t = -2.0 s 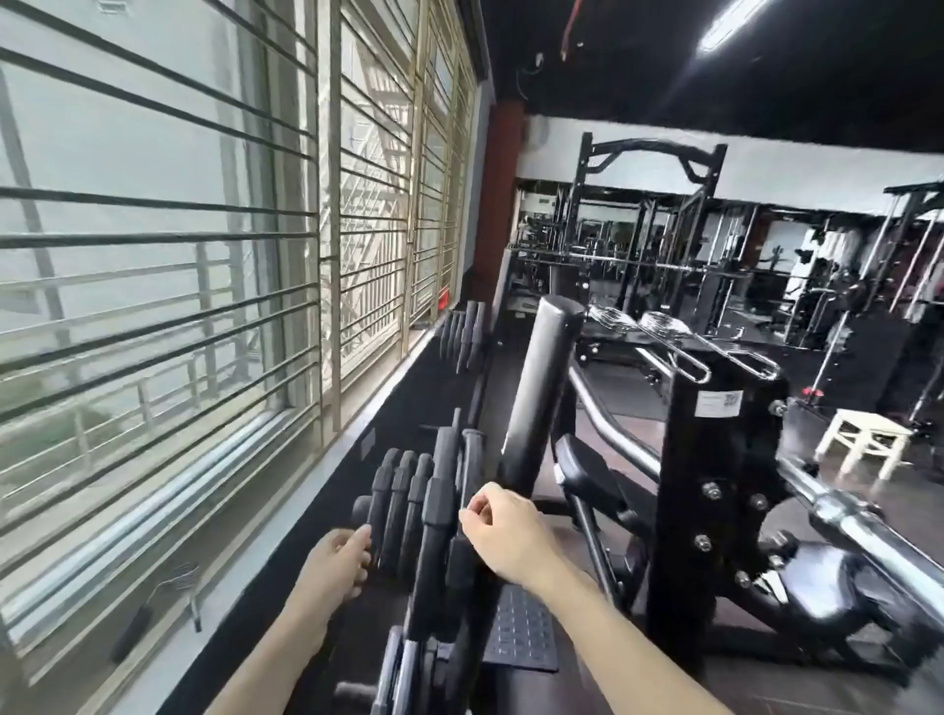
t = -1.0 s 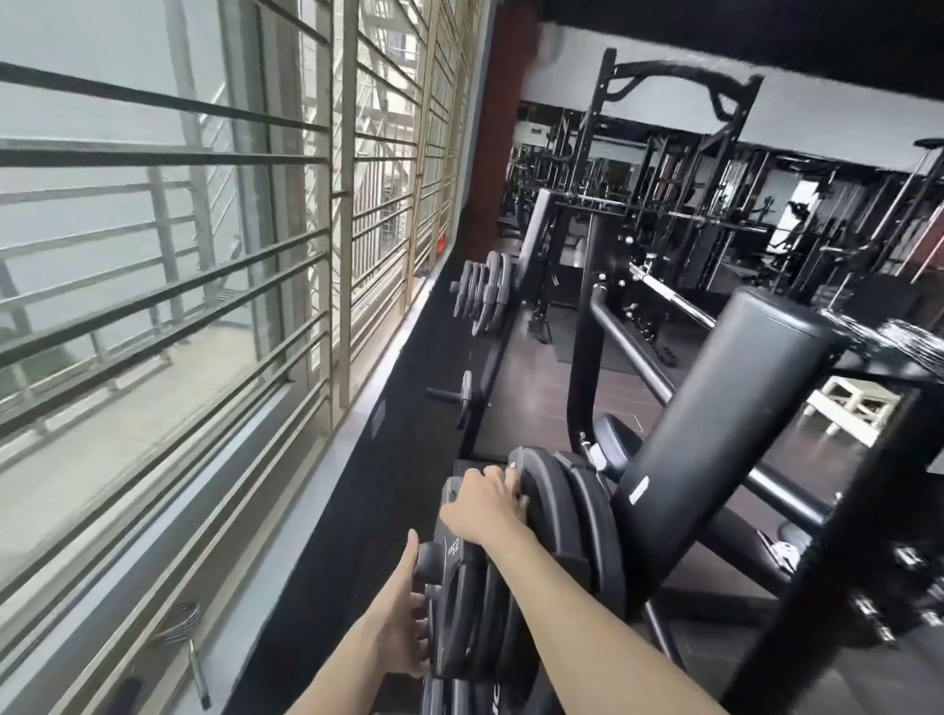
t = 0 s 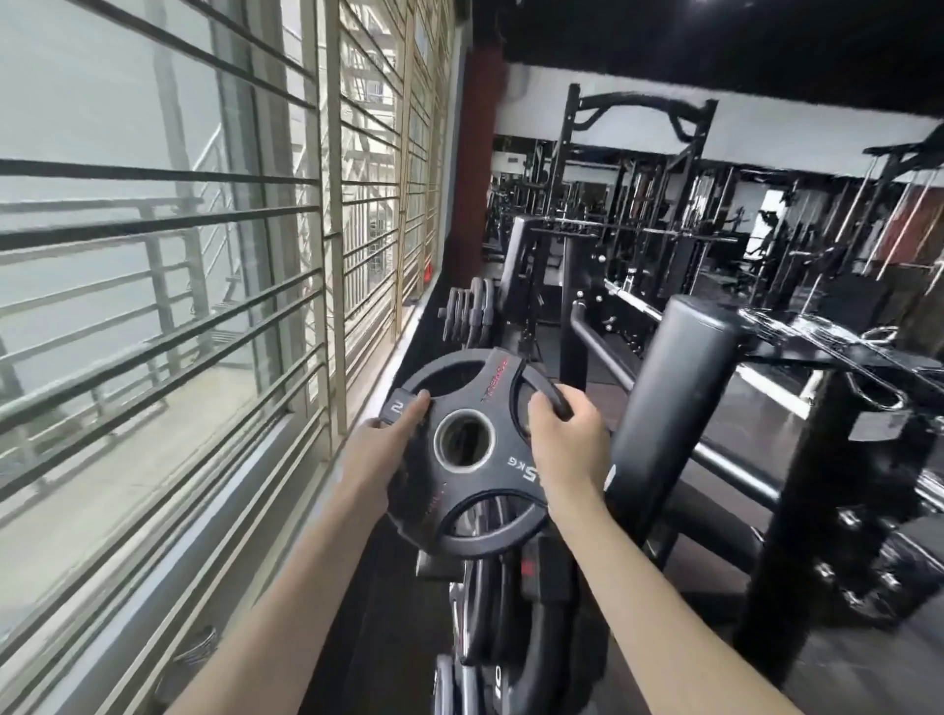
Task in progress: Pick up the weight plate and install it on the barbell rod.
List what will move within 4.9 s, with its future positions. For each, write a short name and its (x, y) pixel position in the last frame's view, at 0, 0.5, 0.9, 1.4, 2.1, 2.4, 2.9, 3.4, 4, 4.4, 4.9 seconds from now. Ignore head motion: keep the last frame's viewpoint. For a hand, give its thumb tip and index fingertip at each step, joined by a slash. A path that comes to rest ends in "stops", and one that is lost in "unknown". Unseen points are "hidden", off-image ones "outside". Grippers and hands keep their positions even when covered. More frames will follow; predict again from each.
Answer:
black 2.5 kg weight plate: (466, 447) outside hidden hidden outside outside outside outside outside outside outside
left hand: (428, 386)/(419, 431) outside unknown
right hand: (542, 399)/(534, 401) outside unknown

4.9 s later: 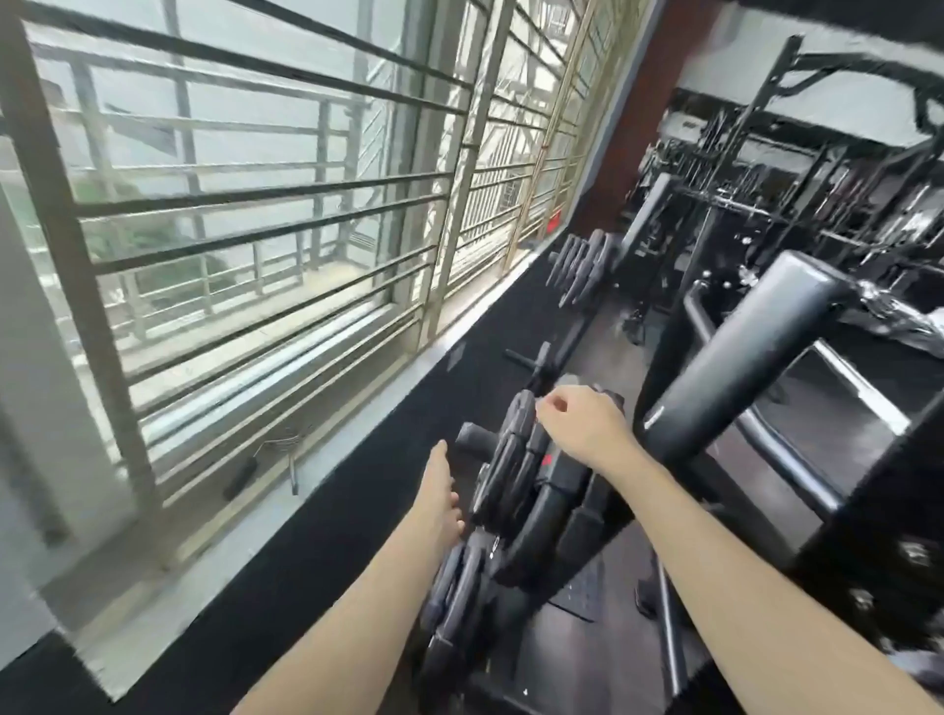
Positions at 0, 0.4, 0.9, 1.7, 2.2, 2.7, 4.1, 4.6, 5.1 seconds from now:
black 2.5 kg weight plate: (501, 457) (488, 454) (459, 439) (567, 366) outside hidden hidden outside outside
left hand: (454, 441)/(475, 474) (473, 420)/(481, 476) (468, 442)/(450, 476) (514, 295)/(512, 310) outside unknown
right hand: (544, 398)/(543, 424) (499, 412)/(530, 394) (471, 405)/(477, 371) (676, 335)/(658, 370) unknown

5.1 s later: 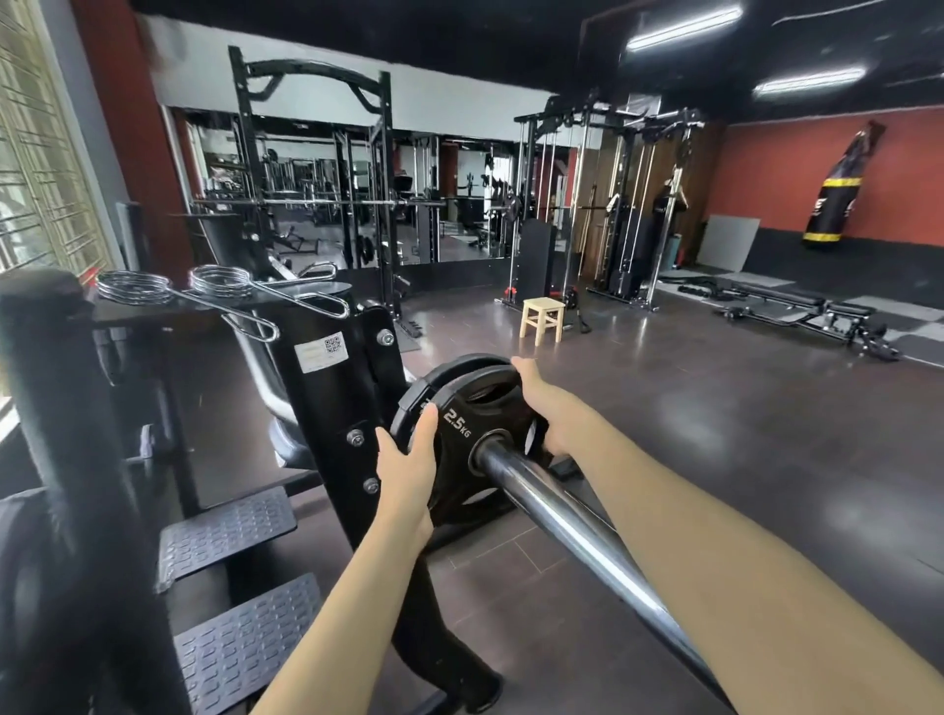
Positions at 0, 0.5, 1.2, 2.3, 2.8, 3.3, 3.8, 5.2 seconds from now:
left hand: (433, 390)/(384, 419) (413, 390)/(386, 416) outside outside outside outside outside outside
right hand: (497, 357)/(512, 407) (498, 344)/(535, 383) (106, 629)/(133, 672) outside outside outside (101, 482)/(109, 525) outside/(850, 656)

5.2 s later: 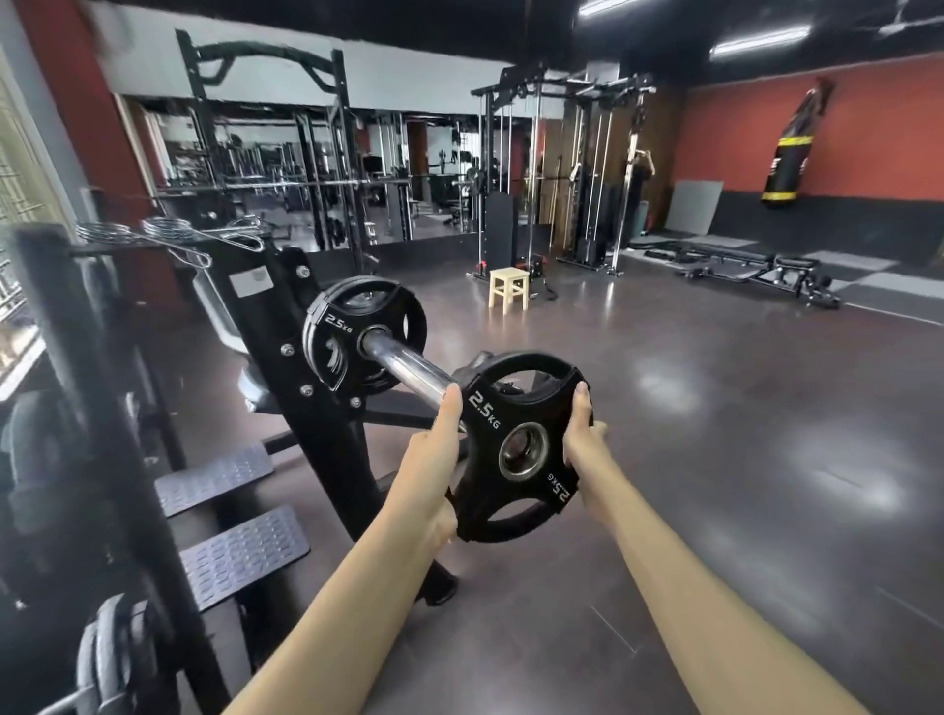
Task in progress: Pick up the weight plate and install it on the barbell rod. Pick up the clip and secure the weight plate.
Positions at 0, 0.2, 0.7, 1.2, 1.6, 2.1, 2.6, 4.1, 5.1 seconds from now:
black 2.5 kg weight plate: (519, 448) (520, 449) (479, 419) (413, 371) (380, 348) stops
chrome spring clip: (192, 231) (192, 231) (192, 231) (192, 231) (192, 231) (192, 231) (192, 231) (288, 210) (482, 380)
left hand: (457, 394)/(469, 426) (460, 395)/(469, 430) (436, 365)/(437, 401) (342, 334)/(356, 381) (293, 327)/(304, 363) (309, 328)/(306, 363) (313, 329)/(307, 367) (233, 191)/(262, 218) (448, 379)/(459, 383)
right hand: (582, 374)/(576, 430) (577, 368)/(541, 429) (531, 359)/(511, 391) (403, 286)/(465, 335) (372, 278)/(437, 312) (368, 281)/(417, 267) (358, 274)/(371, 275) (339, 246)/(347, 250) (526, 434)/(538, 324)

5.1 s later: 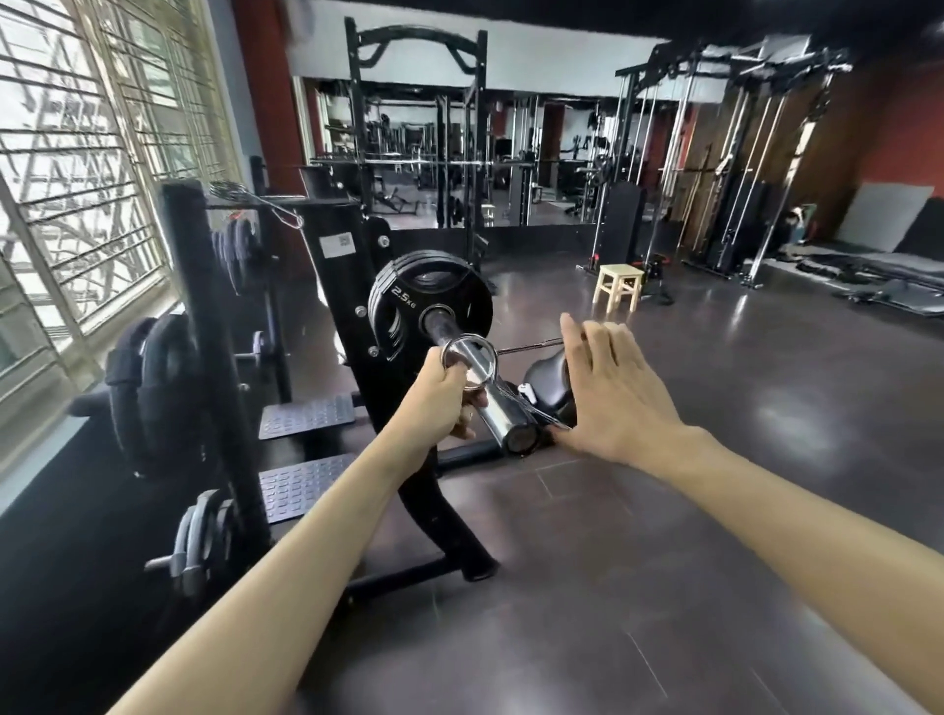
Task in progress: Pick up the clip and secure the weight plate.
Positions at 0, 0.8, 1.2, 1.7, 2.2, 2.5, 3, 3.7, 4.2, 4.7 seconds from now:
chrome spring clip: (499, 369) (553, 442) (552, 443) (545, 430) (546, 426) (543, 427) (537, 429) (491, 349) (474, 327) (468, 318)
left hand: (461, 361)/(471, 367) (510, 410)/(527, 485) (513, 417)/(536, 483) (529, 405)/(534, 451) (525, 401)/(536, 456) (523, 402)/(535, 456) (523, 398)/(515, 448) (471, 333)/(471, 361) (454, 317)/(454, 333) (450, 305)/(452, 327)
right hand: (534, 433)/(571, 321) (621, 490)/(626, 431) (617, 479)/(611, 438) (605, 426)/(597, 405) (599, 368)/(585, 399) (581, 390)/(590, 440) (585, 400)/(578, 435) (531, 344)/(522, 362) (509, 320)/(502, 335) (500, 310)/(495, 332)

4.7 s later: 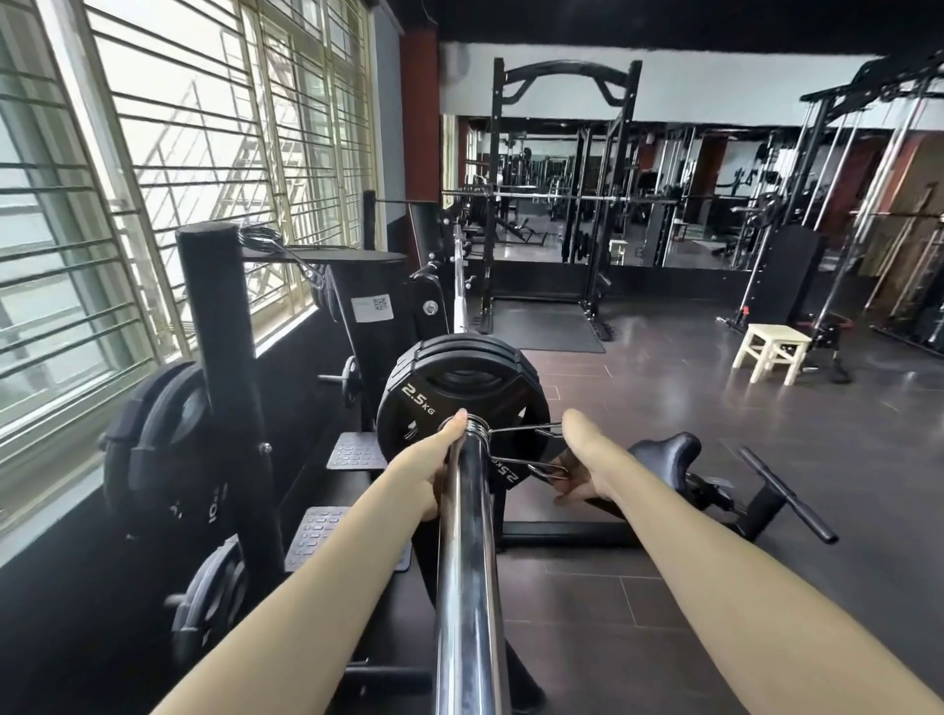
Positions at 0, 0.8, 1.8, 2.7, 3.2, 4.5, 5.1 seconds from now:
chrome spring clip: (274, 245) (274, 245) (274, 245) (281, 247) (291, 242) outside outside
left hand: (481, 419)/(478, 452) (474, 417)/(488, 457) (426, 377)/(422, 403) (246, 229)/(241, 221) (261, 236)/(261, 244) outside outside
right hand: (563, 427)/(550, 460) (563, 436)/(543, 444) (472, 361)/(499, 332) (298, 257)/(325, 261) (300, 256)/(318, 263) outside outside

